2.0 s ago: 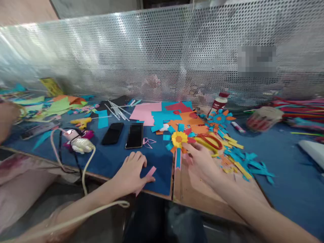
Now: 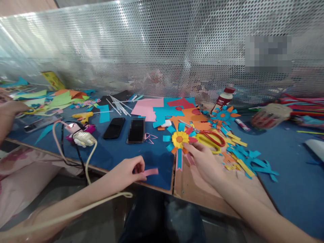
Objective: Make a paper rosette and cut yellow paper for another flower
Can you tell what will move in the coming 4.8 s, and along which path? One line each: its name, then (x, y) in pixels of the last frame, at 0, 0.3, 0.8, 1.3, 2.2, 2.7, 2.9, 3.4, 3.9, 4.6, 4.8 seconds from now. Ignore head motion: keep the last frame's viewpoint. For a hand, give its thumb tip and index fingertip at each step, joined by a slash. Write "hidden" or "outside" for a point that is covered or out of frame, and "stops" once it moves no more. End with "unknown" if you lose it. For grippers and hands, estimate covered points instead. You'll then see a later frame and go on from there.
blue and yellow paper rosette: (180, 140) (182, 137) (184, 134) (185, 134) (184, 135) (183, 135) (183, 135) (181, 137) (182, 135) (166, 160) (162, 163)
notched pink paper strip: (150, 173) (161, 149) (171, 151) (172, 151) (170, 154) (171, 154) (172, 153) (170, 154) (168, 154) (156, 145) (151, 144)
left hand: (147, 174)/(143, 172) (163, 153)/(162, 154) (176, 144)/(177, 145) (173, 144)/(175, 149) (175, 147)/(178, 146) (175, 148)/(178, 144) (172, 145)/(177, 145) (179, 140)/(180, 136) (179, 140)/(181, 139) (152, 156)/(161, 153) (149, 157)/(157, 161)
right hand: (185, 143)/(182, 144) (186, 140)/(183, 141) (189, 138)/(185, 139) (189, 138)/(186, 138) (189, 138)/(186, 141) (188, 139)/(185, 140) (187, 139)/(185, 139) (185, 141)/(183, 139) (187, 139)/(183, 139) (176, 154)/(167, 153) (171, 156)/(163, 157)

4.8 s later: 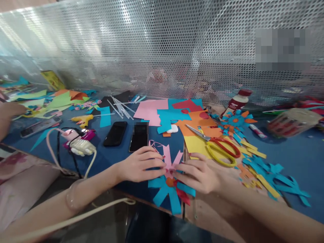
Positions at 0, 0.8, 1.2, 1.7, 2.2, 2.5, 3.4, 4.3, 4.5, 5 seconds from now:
blue and yellow paper rosette: (171, 182) (170, 180) (169, 181) (170, 182) (171, 180) (174, 176) (188, 133) (186, 135) (184, 134) (183, 134)
notched pink paper strip: (157, 157) (158, 161) (157, 160) (161, 158) (162, 158) (162, 157) (173, 149) (174, 152) (172, 151) (170, 152)
left hand: (155, 173)/(165, 178) (156, 179)/(165, 183) (158, 178)/(161, 180) (153, 184)/(164, 176) (158, 181)/(166, 180) (161, 176)/(171, 173) (180, 133)/(182, 134) (181, 137)/(182, 134) (181, 137)/(180, 133) (180, 137)/(179, 132)
right hand: (182, 174)/(173, 176) (181, 174)/(172, 174) (174, 178)/(170, 180) (176, 180)/(169, 178) (200, 175)/(180, 168) (190, 199)/(179, 168) (188, 136)/(185, 133) (186, 136)/(182, 132) (184, 137)/(182, 132) (186, 136)/(181, 139)

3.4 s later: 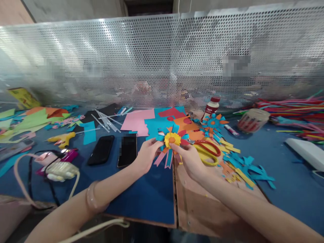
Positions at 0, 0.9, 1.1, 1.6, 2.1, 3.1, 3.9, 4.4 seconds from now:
left hand: (165, 142)/(167, 142) (166, 145)/(167, 142) (166, 145)/(165, 141) (165, 145)/(165, 140) (164, 146)/(164, 145) (165, 146)/(165, 144) (165, 146)/(165, 145) (168, 148)/(169, 143)
right hand: (172, 143)/(170, 141) (171, 144)/(168, 140) (169, 144)/(167, 140) (171, 143)/(167, 147) (170, 144)/(167, 144) (169, 147)/(167, 143) (169, 146)/(167, 145) (173, 143)/(170, 147)

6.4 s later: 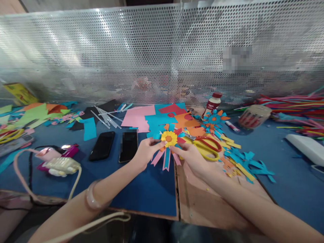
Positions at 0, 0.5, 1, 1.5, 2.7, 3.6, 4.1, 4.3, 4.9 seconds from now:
blue and yellow paper rosette: (169, 138) (169, 140) (177, 145) (169, 147) (174, 150) (166, 139) (170, 142) stops
notched pink paper strip: (157, 158) (159, 159) (162, 143) (164, 128) (171, 131) (159, 159) (161, 162) stops
left hand: (167, 142)/(166, 142) (164, 141)/(164, 142) (160, 133)/(164, 137) (167, 144)/(167, 144) (173, 152)/(170, 149) (165, 141)/(163, 140) (167, 145)/(165, 145) (169, 146)/(168, 145) (168, 148)/(167, 143)
right hand: (171, 146)/(168, 145) (177, 140)/(172, 141) (182, 149)/(180, 147) (186, 150)/(183, 146) (173, 148)/(172, 148) (186, 139)/(184, 128) (174, 145)/(170, 146) (175, 145)/(172, 146) (173, 148)/(171, 147)

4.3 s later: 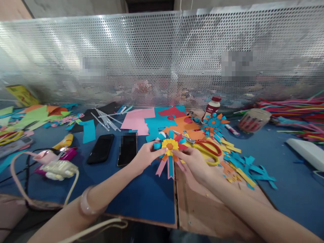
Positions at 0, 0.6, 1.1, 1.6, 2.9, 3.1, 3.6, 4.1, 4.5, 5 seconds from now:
blue and yellow paper rosette: (170, 146) (168, 146) (168, 150) (169, 162) (168, 171) stops
notched pink paper strip: (161, 167) (160, 167) (163, 173) (165, 190) (162, 196) stops
thin pink paper loop: hidden hidden hidden (150, 159) (161, 155) stops
left hand: (168, 149)/(167, 148) (166, 152)/(166, 147) (165, 149)/(166, 150) (152, 153)/(151, 152) (161, 151)/(163, 152) (161, 152)/(163, 153) (161, 153)/(162, 154) (160, 154)/(161, 155) (161, 153)/(162, 155) (163, 153)/(164, 155)
right hand: (174, 149)/(171, 150) (172, 152)/(170, 150) (179, 147)/(173, 147) (178, 158)/(176, 160) (194, 172)/(187, 164) (192, 169)/(185, 165) (190, 163)/(180, 161) (190, 165)/(181, 162) stops

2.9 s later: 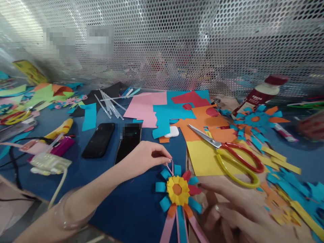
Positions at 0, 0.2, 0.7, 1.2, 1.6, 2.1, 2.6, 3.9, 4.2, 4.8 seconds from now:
left hand: (171, 161)/(173, 162) (170, 162)/(172, 163) (169, 164)/(171, 164) (168, 164)/(170, 165) (171, 164)/(172, 165) (172, 164)/(174, 165) (173, 165)/(176, 165) (154, 153)/(152, 153) (153, 152)/(149, 156) (152, 152)/(149, 156)
right hand: (220, 203)/(207, 182) (219, 200)/(204, 184) (218, 194)/(198, 181) (217, 196)/(199, 181) (217, 200)/(202, 183) (216, 199)/(200, 184) (214, 197)/(200, 183) (215, 197)/(199, 186) (215, 199)/(200, 184) (215, 201)/(200, 183)

